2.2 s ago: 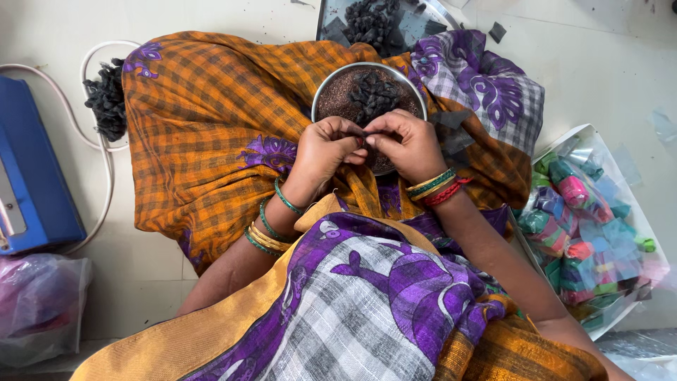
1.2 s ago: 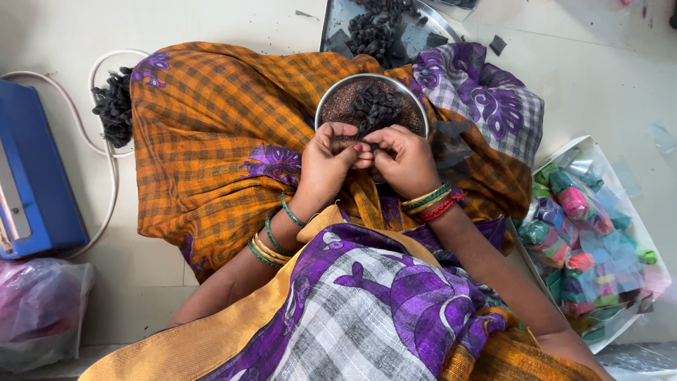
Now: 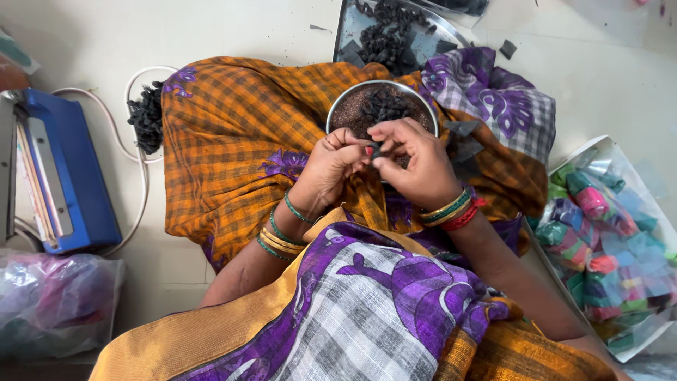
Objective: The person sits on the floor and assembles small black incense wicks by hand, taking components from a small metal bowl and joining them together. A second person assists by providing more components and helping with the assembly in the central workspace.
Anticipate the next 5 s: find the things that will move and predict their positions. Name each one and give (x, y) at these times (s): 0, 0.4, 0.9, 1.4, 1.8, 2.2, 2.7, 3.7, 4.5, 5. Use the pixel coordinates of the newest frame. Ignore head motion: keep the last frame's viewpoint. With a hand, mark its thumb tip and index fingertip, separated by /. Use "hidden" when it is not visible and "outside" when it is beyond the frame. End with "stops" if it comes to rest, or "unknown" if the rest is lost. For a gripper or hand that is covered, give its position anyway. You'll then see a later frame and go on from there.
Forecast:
small black fabric piece: (376, 151) (384, 149) (389, 136) (380, 137) (389, 152) (389, 148) (392, 152) (395, 163) hidden hidden
left hand: (363, 146)/(356, 146) (375, 149)/(374, 139) (382, 141)/(396, 144) (373, 138)/(384, 142) (384, 157)/(383, 158) (387, 150)/(384, 154) (395, 157)/(393, 154) (395, 166)/(392, 166) (365, 134)/(356, 106) (371, 133)/(364, 137)
right hand: (380, 160)/(372, 135) (390, 149)/(391, 143) (396, 139)/(399, 140) (389, 158)/(391, 156) (395, 154)/(396, 148) (397, 143)/(395, 152) (399, 137)/(394, 163) (400, 148)/(407, 156) (498, 128)/(501, 133) (518, 121)/(522, 118)

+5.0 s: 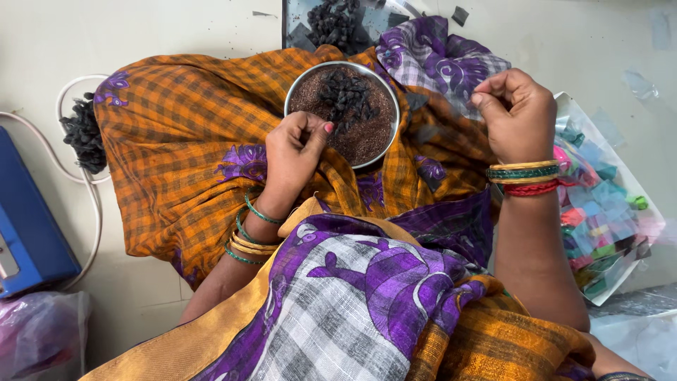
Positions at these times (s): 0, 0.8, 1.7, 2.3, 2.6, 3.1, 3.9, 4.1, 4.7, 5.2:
small black fabric piece: (464, 104) (326, 114) (338, 128) (336, 134) (332, 133) (330, 136) (336, 131) (338, 130) (338, 124) (334, 124)
left hand: (329, 125)/(323, 130) (311, 115)/(314, 113) (322, 126)/(327, 123) (321, 129)/(327, 123) (317, 130)/(325, 124) (334, 143)/(334, 132) (326, 147)/(300, 111) (332, 147)/(308, 113) (333, 129)/(354, 121) (326, 125)/(342, 129)
right hand: (476, 93)/(478, 89) (355, 154)/(355, 148) (349, 120)/(352, 113) (348, 128)/(341, 124) (343, 141)/(335, 128) (344, 134)/(343, 132) (338, 139)/(330, 117) (341, 131)/(339, 119) (344, 123)/(347, 116) (344, 123)/(343, 121)

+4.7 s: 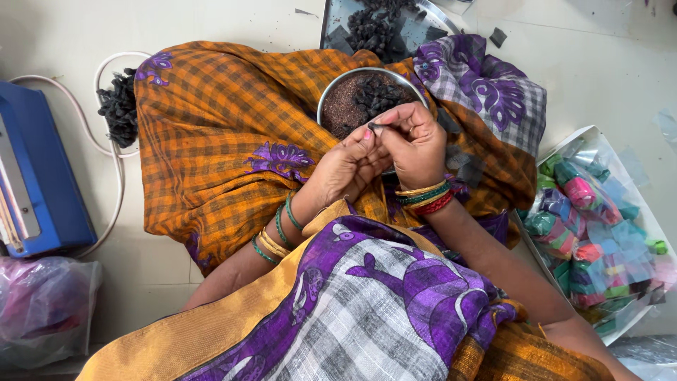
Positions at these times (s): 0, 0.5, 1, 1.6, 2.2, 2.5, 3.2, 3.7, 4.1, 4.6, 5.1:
small black fabric piece: (373, 127) (371, 126) (362, 124) (377, 141) (378, 145) (383, 140) (380, 145) (386, 146) hidden hidden hidden
small black fabric piece: hidden hidden hidden hidden hidden hidden hidden hidden (473, 155) (466, 144) (385, 141)
left hand: (368, 131)/(389, 126) (360, 126)/(375, 132) (358, 127)/(370, 125) (382, 147)/(382, 153) (382, 149)/(378, 151) (382, 146)/(379, 147) (378, 152)/(376, 153) (383, 156)/(383, 153) (351, 122)/(353, 108) (386, 137)/(386, 121) (385, 151)/(371, 144)
right hand: (381, 126)/(386, 120) (382, 126)/(383, 125) (376, 136)/(370, 126) (390, 148)/(384, 124) (388, 143)/(390, 144) (389, 132)/(395, 142) (387, 151)/(385, 143) (392, 137)/(394, 153) (484, 129)/(493, 128) (480, 143)/(487, 135) (394, 142)/(396, 134)

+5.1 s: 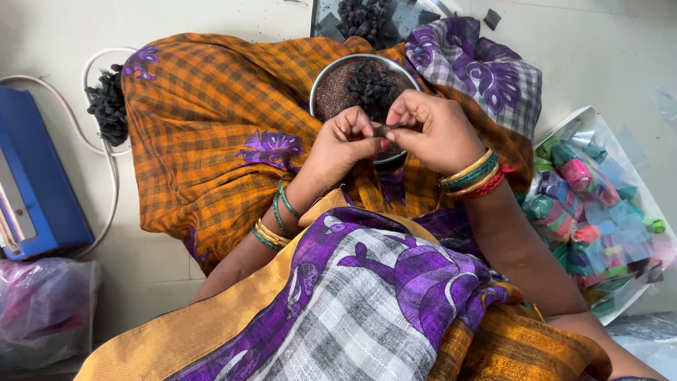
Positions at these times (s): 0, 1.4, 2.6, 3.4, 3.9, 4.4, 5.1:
small black fabric piece: (382, 132) (370, 124) (377, 139) (362, 135) (374, 118) (368, 115) (377, 143)
left hand: (383, 143)/(368, 136) (356, 123)/(358, 121) (376, 147)/(372, 139) (359, 135)/(350, 115) (373, 124)/(390, 122) (358, 121)/(372, 119) (379, 145)/(380, 156)
right hand: (391, 133)/(393, 125) (381, 121)/(385, 120) (386, 132)/(388, 127) (370, 135)/(375, 128) (379, 119)/(382, 110) (374, 140)/(370, 126) (386, 142)/(387, 142)

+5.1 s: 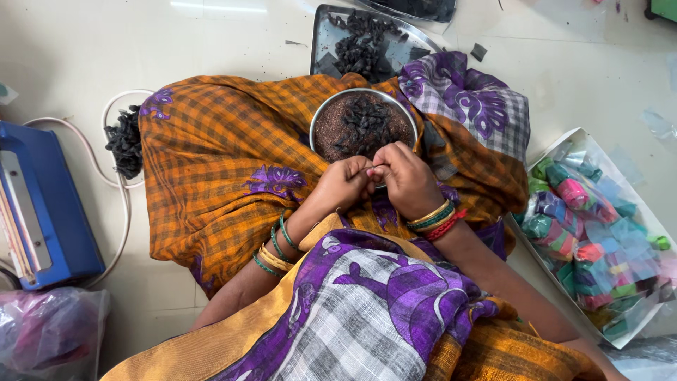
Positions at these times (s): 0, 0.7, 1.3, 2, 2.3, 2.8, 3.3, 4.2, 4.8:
small black fabric piece: hidden hidden hidden (438, 133) (433, 130) (387, 155) (358, 143) (362, 154) (370, 159)
left hand: (373, 169)/(375, 179) (374, 178)/(381, 177) (374, 168)/(374, 180) (344, 140)/(341, 133) (348, 144)/(344, 126) (384, 151)/(384, 144) (346, 139)/(352, 137) (355, 152)/(363, 148) (364, 163)/(365, 155)
right hand: (379, 166)/(380, 166) (385, 157)/(386, 173) (382, 164)/(386, 163) (425, 133)/(442, 134) (438, 129)/(444, 131) (398, 145)/(395, 144) (381, 172)/(373, 170) (372, 147)/(362, 138) (375, 146)/(376, 142)

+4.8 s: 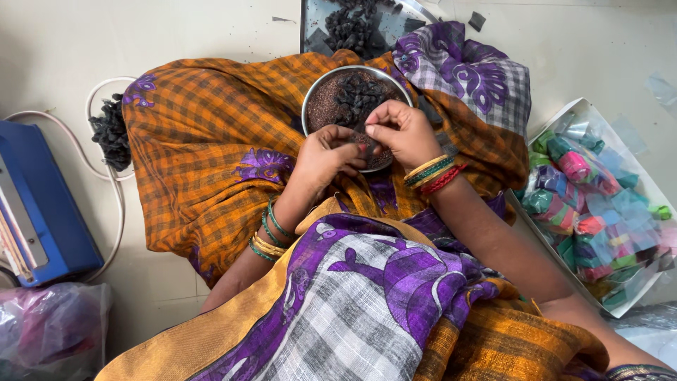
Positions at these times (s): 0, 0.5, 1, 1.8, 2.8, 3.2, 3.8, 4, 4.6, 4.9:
small black fabric piece: (363, 144) (359, 144) (357, 134) (354, 133) (349, 132) (337, 130) (358, 140) (366, 151) (366, 148) (369, 143)
left hand: (357, 148)/(358, 140) (343, 141)/(349, 133) (344, 138)/(351, 124) (351, 143)/(348, 120) (349, 137)/(361, 129) (336, 135)/(348, 131) (355, 144)/(360, 153) (364, 156)/(364, 160) (367, 153)/(367, 166) (369, 149)/(370, 161)
right hand: (368, 130)/(369, 126) (374, 136)/(369, 130) (369, 143)/(364, 131) (364, 136)/(360, 130) (358, 133)/(368, 114) (355, 148)/(342, 122) (368, 152)/(367, 135) (375, 163)/(365, 144) (371, 149)/(372, 155) (379, 139)/(375, 149)

